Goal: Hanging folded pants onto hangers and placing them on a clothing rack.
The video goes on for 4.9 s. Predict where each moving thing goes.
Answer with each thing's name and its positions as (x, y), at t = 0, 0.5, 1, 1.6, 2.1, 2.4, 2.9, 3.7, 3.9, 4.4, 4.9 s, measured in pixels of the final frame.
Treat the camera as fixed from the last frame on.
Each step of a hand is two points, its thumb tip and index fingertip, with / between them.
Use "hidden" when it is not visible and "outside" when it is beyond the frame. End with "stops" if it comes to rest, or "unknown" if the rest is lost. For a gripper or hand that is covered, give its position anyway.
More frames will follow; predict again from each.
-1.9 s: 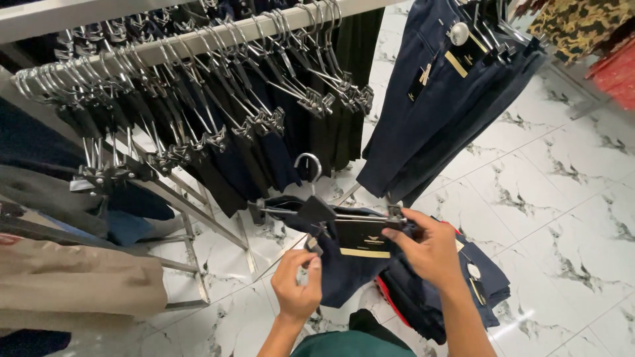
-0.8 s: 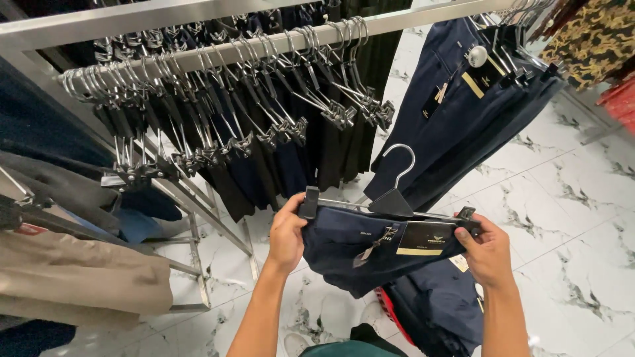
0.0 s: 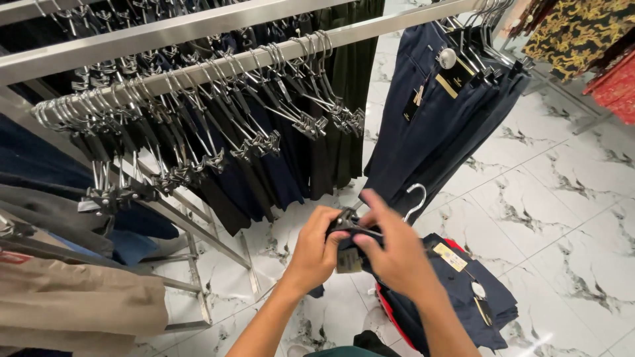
navy blue pants: (342, 253) (331, 263) (322, 269) (319, 270) (320, 284) (326, 284) (328, 265) (339, 273) (334, 275) (335, 290) (336, 280)
metal clip hanger: (389, 234) (394, 234) (392, 238) (390, 240) (390, 248) (383, 247) (374, 243) (331, 244) (334, 249) (343, 249) (318, 245)
left hand: (340, 226)/(347, 219) (307, 233)/(312, 226) (307, 233)/(309, 234) (311, 239)/(311, 237) (316, 253)/(312, 230) (316, 246)/(315, 235) (295, 244)/(293, 233) (323, 247)/(314, 218) (338, 227)/(347, 220) (332, 258)/(337, 239) (314, 247)/(316, 240)
right hand: (361, 230)/(365, 197) (335, 229)/(336, 216) (328, 244)/(331, 221) (318, 246)/(318, 228) (318, 248)/(319, 221) (331, 252)/(340, 224) (378, 250)/(409, 228) (345, 249)/(364, 225) (343, 255)/(357, 218) (343, 256)/(343, 233) (379, 275)/(374, 225)

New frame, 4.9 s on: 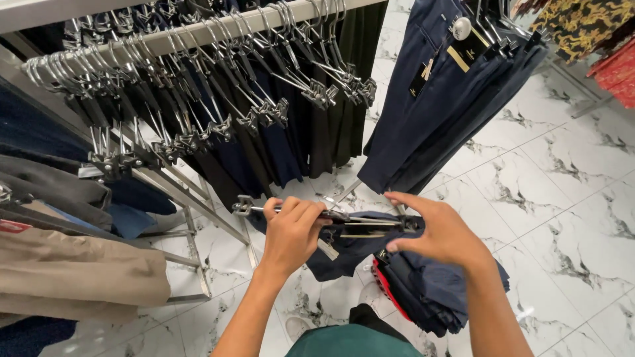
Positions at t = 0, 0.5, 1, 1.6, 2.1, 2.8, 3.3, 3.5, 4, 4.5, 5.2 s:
navy blue pants: (345, 250) (343, 246) (335, 254) (338, 258) (333, 249) (318, 240) (303, 240) (291, 247) (260, 263) (259, 276) (281, 276)
metal clip hanger: (327, 216) (316, 206) (324, 214) (304, 211) (284, 206) (264, 203) (230, 208) (222, 211) (188, 229) (191, 239) (221, 233)
left hand: (323, 218)/(325, 211) (317, 208)/(312, 203) (324, 220)/(327, 212) (310, 214)/(301, 206) (297, 208)/(282, 199) (273, 202)/(259, 197) (237, 206)/(223, 200) (228, 211)/(214, 204) (192, 229)/(180, 222) (194, 239)/(186, 233) (228, 235)/(216, 225)
right hand: (388, 245)/(385, 196) (381, 240)/(389, 212) (343, 215)/(336, 202) (366, 248)/(371, 236) (360, 262)/(360, 246) (337, 258)/(332, 237) (326, 258)/(325, 239) (315, 270)/(311, 245) (293, 269)/(295, 258) (296, 278)/(296, 271) (312, 288)/(316, 277)

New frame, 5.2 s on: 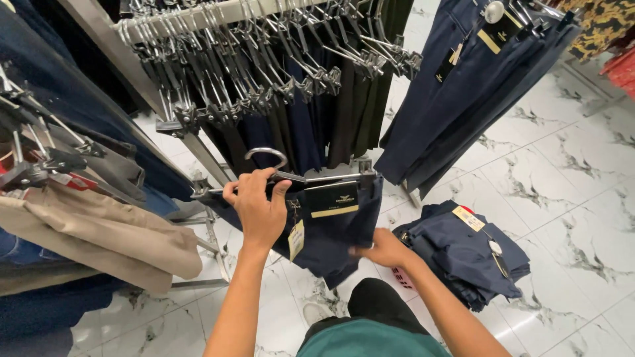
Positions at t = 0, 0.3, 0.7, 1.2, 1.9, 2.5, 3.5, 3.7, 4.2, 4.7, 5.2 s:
navy blue pants: (330, 230) (340, 226) (367, 213) (435, 194) (414, 203) (407, 181) (393, 196) (396, 191) (397, 186) (397, 193) (400, 185)
metal clip hanger: (284, 180) (299, 177) (330, 169) (428, 165) (449, 140) (454, 129) (448, 141) (445, 142) (451, 140) (448, 142) (444, 145)
left hand: (292, 181)/(278, 175) (307, 177)/(291, 171) (341, 168)/(323, 164) (430, 164)/(425, 160) (385, 220)/(372, 216) (378, 235)/(370, 224) (358, 231)/(353, 232) (372, 238)/(365, 235) (373, 236)/(365, 233) (367, 233)/(355, 227) (381, 245)/(370, 245)
right hand: (353, 247)/(354, 239) (362, 247)/(364, 241) (396, 224)/(395, 208) (434, 166)/(422, 158) (454, 128)/(445, 139) (472, 109)/(452, 122) (461, 125)/(446, 134) (463, 124)/(448, 134) (467, 124)/(450, 134) (464, 126)/(449, 136) (463, 129)/(448, 139)

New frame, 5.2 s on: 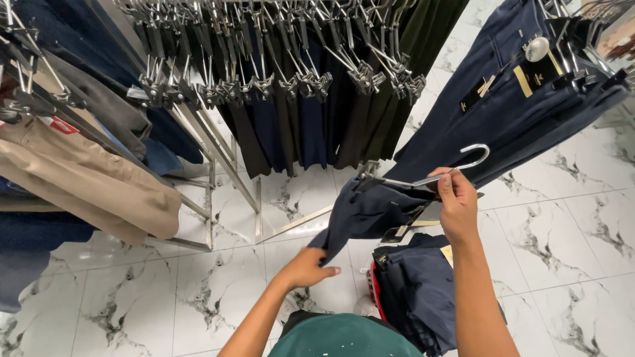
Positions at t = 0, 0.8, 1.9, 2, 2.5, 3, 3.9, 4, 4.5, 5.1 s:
navy blue pants: (369, 212) (375, 212) (332, 230) (335, 221) (343, 207) (322, 211) (333, 237) (318, 232) (357, 223) (348, 220)
metal clip hanger: (425, 184) (446, 187) (385, 212) (383, 201) (368, 174) (338, 186) (352, 188) (330, 199) (390, 171) (398, 171)
left hand: (334, 267)/(326, 262) (327, 259)/(322, 253) (295, 225)/(295, 221) (294, 225)/(289, 215) (280, 262)/(282, 257) (305, 251)/(298, 230) (297, 258)/(295, 239) (297, 257)/(294, 235) (274, 265)/(270, 247) (283, 271)/(282, 251)
right hand: (448, 173)/(431, 179) (467, 176)/(447, 179) (394, 217)/(388, 202) (381, 207)/(388, 210) (368, 180)/(374, 173) (335, 192)/(343, 191) (350, 193)/(355, 188) (330, 205)/(334, 198) (385, 175)/(392, 175) (394, 174)/(397, 181)

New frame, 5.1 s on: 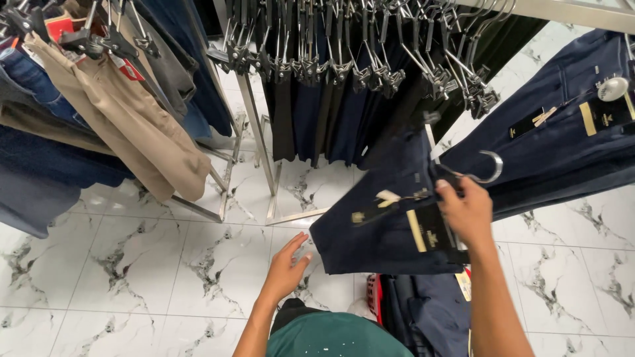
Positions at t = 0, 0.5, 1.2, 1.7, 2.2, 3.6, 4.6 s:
navy blue pants: (382, 218) (350, 217) (337, 192) (308, 210) (292, 210) (279, 239) (270, 236)
metal clip hanger: (444, 180) (367, 196) (343, 195) (289, 173) (268, 184) (233, 202) (295, 187)
left hand: (308, 254)/(309, 235) (319, 248)/(318, 231) (358, 206)/(348, 190) (292, 174)/(294, 162) (267, 184)/(275, 174) (234, 200)/(241, 189) (295, 189)/(302, 177)
right hand: (440, 183)/(441, 190) (368, 202)/(372, 191) (343, 212)/(341, 188) (404, 221)/(397, 204) (414, 229)/(411, 217) (413, 238)/(407, 228) (370, 231)/(367, 222)

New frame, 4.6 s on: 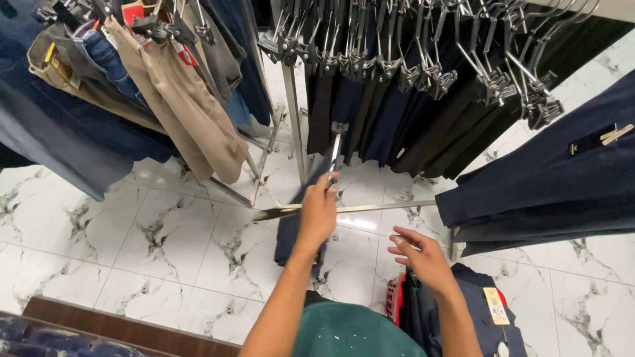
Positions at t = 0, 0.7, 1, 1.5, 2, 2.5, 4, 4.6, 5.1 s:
navy blue pants: (298, 228) (360, 185) (430, 190) (549, 161) outside outside (630, 133) (601, 157) (601, 157)
metal clip hanger: (327, 183) (394, 188) (460, 199) (595, 178) outside outside outside outside outside
left hand: (327, 185)/(335, 174) (396, 191)/(406, 171) (466, 203)/(470, 180) (587, 203)/(588, 182) (618, 184)/(616, 164) outside outside (571, 224)/(595, 200) (355, 240)/(357, 236)
right hand: (398, 237)/(395, 227) (379, 251)/(394, 227) (435, 254)/(441, 242) (573, 218)/(571, 210) outside outside outside/(633, 199) (504, 262)/(499, 259) outside

